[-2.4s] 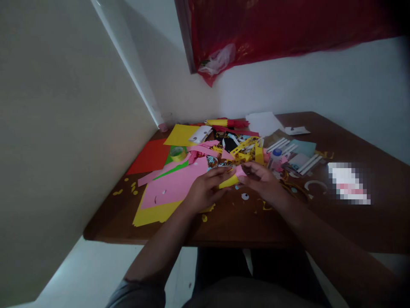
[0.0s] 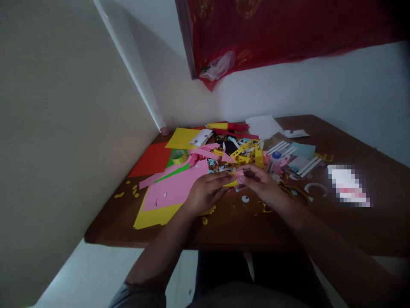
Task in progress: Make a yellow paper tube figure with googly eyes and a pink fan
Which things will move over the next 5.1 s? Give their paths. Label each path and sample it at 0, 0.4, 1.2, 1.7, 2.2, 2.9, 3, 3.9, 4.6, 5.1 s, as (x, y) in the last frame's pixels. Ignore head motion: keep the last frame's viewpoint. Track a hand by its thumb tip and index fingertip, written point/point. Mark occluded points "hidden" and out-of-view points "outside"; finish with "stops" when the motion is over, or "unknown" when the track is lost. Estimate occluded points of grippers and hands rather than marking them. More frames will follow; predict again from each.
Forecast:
yellow paper tube with pink ends: (231, 181) (222, 172) (223, 170) (228, 174) (230, 178) (232, 181) (223, 173) (205, 159) (216, 164) (217, 164)
googly eye: (245, 198) (245, 198) (245, 198) (245, 198) (245, 198) (245, 198) (245, 198) (249, 199) (249, 171) (245, 171)
left hand: (227, 189)/(237, 177) (202, 165)/(196, 152) (214, 168)/(203, 159) (222, 175)/(210, 161) (228, 182)/(216, 165) (227, 184)/(217, 164) (216, 174)/(204, 158) (195, 160)/(191, 160) (208, 165)/(200, 160) (208, 164)/(202, 162)
right hand: (238, 178)/(238, 172) (245, 173)/(245, 164) (243, 176)/(245, 165) (236, 182)/(235, 173) (235, 190)/(233, 173) (234, 196)/(233, 182) unknown

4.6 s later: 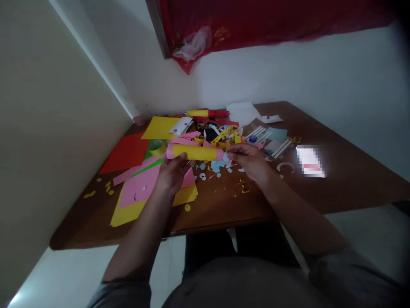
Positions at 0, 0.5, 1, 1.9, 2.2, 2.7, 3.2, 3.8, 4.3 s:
yellow paper tube with pink ends: (195, 152) (196, 153) (196, 153) (190, 146) (170, 133) (192, 140) (202, 146) (205, 152) (205, 153)
googly eye: (225, 157) (223, 157) (227, 156) (235, 144) (235, 144) (236, 145) (236, 145) (234, 148) (233, 149)
left hand: (185, 154)/(178, 150) (186, 154)/(180, 152) (187, 155)/(179, 151) (179, 148)/(175, 150) (161, 143)/(166, 146) (179, 156)/(182, 152) (193, 161)/(182, 149) (195, 158)/(187, 155) (194, 157)/(189, 156)
right hand: (227, 155)/(228, 150) (225, 156)/(227, 154) (225, 156)/(227, 155) (238, 144)/(240, 145) (237, 145)/(240, 144) (238, 145)/(241, 142) (240, 144)/(242, 144) (234, 146)/(238, 146) (233, 146)/(237, 147)

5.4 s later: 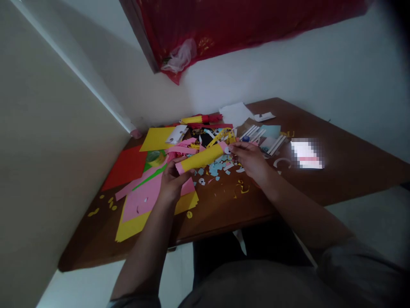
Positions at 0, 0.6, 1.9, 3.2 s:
yellow paper tube with pink ends: (201, 158) (208, 165) (213, 178) (181, 159)
googly eye: (227, 150) (227, 150) (221, 154) (223, 188)
left hand: (195, 170)/(185, 160) (207, 187)/(205, 170) (216, 193)/(213, 177) (189, 164)/(186, 159)
right hand: (229, 147)/(230, 147) (229, 147)/(231, 147) (223, 155)/(228, 158) (264, 163)/(267, 168)

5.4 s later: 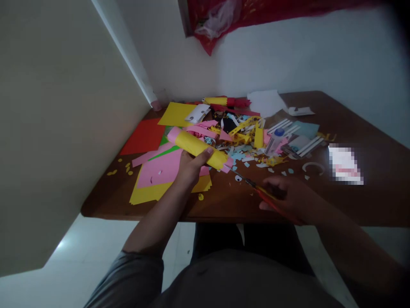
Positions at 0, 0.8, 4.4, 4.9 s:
yellow paper tube with pink ends: (200, 149) (201, 150) (207, 153) (208, 153)
scissors with red and yellow handles: (266, 196) (259, 193) (256, 199) (258, 200)
left hand: (213, 148)/(205, 148) (213, 150)/(206, 149) (220, 155)/(213, 154) (220, 154)/(212, 153)
right hand: (255, 205)/(263, 199) (251, 204)/(264, 202) (244, 204)/(257, 204) (243, 208)/(255, 205)

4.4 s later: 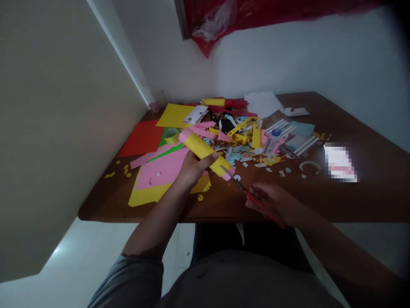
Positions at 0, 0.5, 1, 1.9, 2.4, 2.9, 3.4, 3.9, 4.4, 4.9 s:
yellow paper tube with pink ends: (206, 154) (207, 154) (202, 152) (196, 147) (192, 147) (189, 147) (193, 148) (203, 146) (205, 148) (205, 149)
scissors with red and yellow handles: (255, 198) (257, 200) (255, 195) (252, 187) (254, 186) (252, 186) (246, 199) (247, 180) stops
left hand: (218, 155)/(211, 154) (218, 154)/(211, 154) (209, 151)/(207, 148) (202, 141)/(199, 142) (190, 135)/(196, 140) (199, 144)/(191, 147) (197, 140)/(197, 144) (203, 139)/(208, 142) (203, 138)/(209, 143) (202, 141)/(208, 146)
right hand: (243, 204)/(256, 203) (242, 208)/(254, 204) (257, 205)/(256, 209) (257, 189)/(247, 200) (248, 194)/(248, 194) (245, 191)/(248, 197) (230, 199)/(238, 195) (237, 189)/(249, 181) (241, 189)/(252, 178) (242, 189)/(252, 179)

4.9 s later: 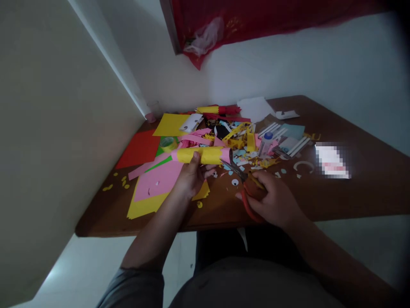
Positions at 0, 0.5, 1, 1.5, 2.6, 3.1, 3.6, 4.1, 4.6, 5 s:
left hand: (198, 149)/(205, 152) (197, 151)/(199, 151) (202, 154)/(200, 151) (202, 155)/(198, 149) (203, 156)/(196, 155) (206, 159)/(199, 156) (209, 164)/(195, 157) (208, 161)/(194, 152) (210, 164)/(194, 159) (210, 162)/(194, 159)
right hand: (239, 192)/(249, 182) (244, 196)/(253, 188) (243, 196)/(253, 193) (239, 198)/(255, 194) (238, 191)/(252, 193) (239, 192)/(256, 195) (241, 193)/(251, 191) (238, 192)/(252, 195) (238, 192)/(255, 194) (237, 193)/(250, 196)

